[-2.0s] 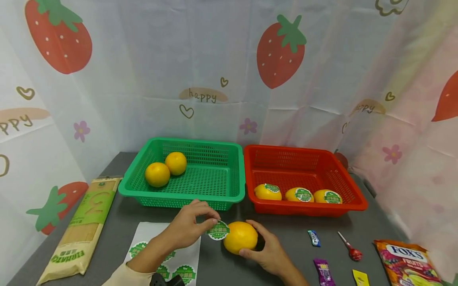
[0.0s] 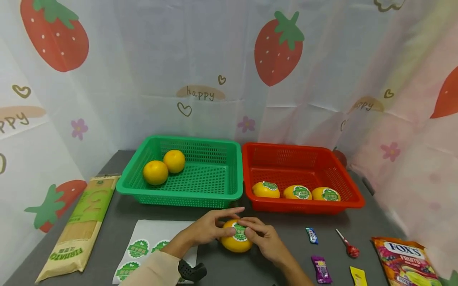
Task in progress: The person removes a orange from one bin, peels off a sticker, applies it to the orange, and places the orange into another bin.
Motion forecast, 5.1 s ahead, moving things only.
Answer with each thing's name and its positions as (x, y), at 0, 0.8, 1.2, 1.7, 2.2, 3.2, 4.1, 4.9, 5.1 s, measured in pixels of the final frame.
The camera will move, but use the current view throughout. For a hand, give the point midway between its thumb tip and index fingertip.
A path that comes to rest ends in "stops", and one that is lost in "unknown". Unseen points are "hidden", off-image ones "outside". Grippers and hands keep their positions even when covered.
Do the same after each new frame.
orange: (237, 236) (238, 234) (239, 234) (245, 235) (283, 183) (311, 176) (306, 182) stops
round green and white sticker: (240, 232) (239, 227) (240, 227) (248, 227) (283, 174) (312, 169) hidden hidden hidden
left hand: (237, 214) (241, 221) (242, 222) (247, 226) (280, 179) (305, 170) (296, 162) (241, 145) (218, 145)
right hand: (238, 219) (311, 175) (327, 178) (334, 188) stops

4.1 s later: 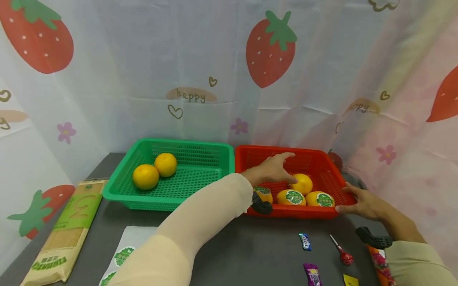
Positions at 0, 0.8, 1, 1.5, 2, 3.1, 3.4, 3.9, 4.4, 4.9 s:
left hand: (290, 166) (232, 149) (207, 149) (157, 161) (132, 172) (128, 181) stops
right hand: (327, 194) (328, 194) (328, 194) (328, 194) (328, 194) (285, 156) (257, 151) (229, 147) (202, 148) (180, 153)

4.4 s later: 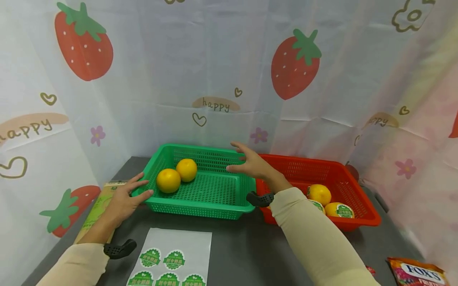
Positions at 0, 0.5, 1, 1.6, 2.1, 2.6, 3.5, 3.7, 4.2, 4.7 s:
orange: (186, 170) (186, 170) (187, 169) (201, 173) (205, 172) (220, 178) (243, 244) (244, 247) stops
left hand: (153, 183) (154, 183) (152, 183) (153, 183) (153, 183) (153, 183) (151, 175) (161, 184) (177, 232) (180, 246)
right hand: (226, 154) (203, 158) (188, 166) (199, 172) (201, 167) (218, 171) (244, 230) (243, 234) stops

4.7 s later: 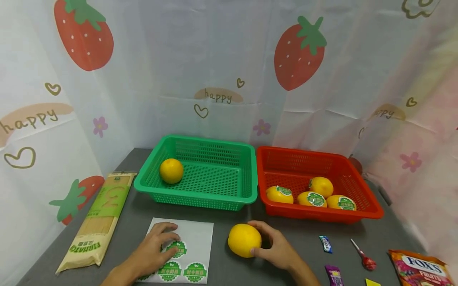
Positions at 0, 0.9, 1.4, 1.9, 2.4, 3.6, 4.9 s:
orange: (245, 240) (245, 240) (244, 240) (245, 239) (245, 239) (245, 237) (284, 167)
round green and white sticker: (176, 249) (216, 232) (245, 238) (245, 237) (245, 236) (244, 232) (284, 160)
left hand: (181, 236) (215, 218) (244, 222) (248, 229) (245, 217) (248, 230) (283, 164)
right hand: (245, 228) (245, 228) (245, 228) (244, 228) (243, 218) (332, 187) (349, 200)

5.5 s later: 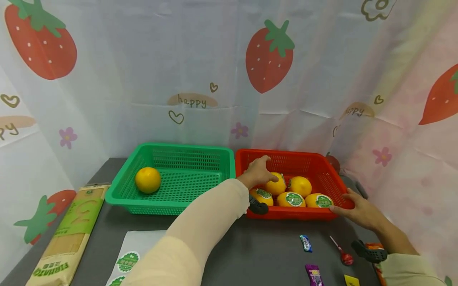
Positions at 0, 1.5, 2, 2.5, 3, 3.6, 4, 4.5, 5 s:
orange: (275, 184) (256, 183) stops
left hand: (268, 167) (204, 153) (163, 158) (134, 170) (128, 182) stops
right hand: (326, 197) (326, 198) (325, 198) (325, 194) (311, 178) (276, 163) (247, 156) (217, 155) (186, 159)

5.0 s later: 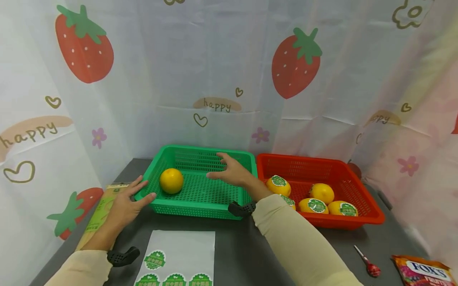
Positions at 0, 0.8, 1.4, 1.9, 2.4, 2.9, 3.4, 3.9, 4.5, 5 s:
orange: (171, 181) (171, 181) (167, 186) (186, 180) (228, 201) (255, 244) (258, 254) stops
left hand: (153, 184) (154, 184) (154, 185) (153, 185) (153, 184) (153, 184) (161, 203) (162, 246) (163, 248) (159, 244)
right hand: (210, 161) (175, 171) (170, 182) (184, 174) (224, 193) (249, 231) (253, 241) stops

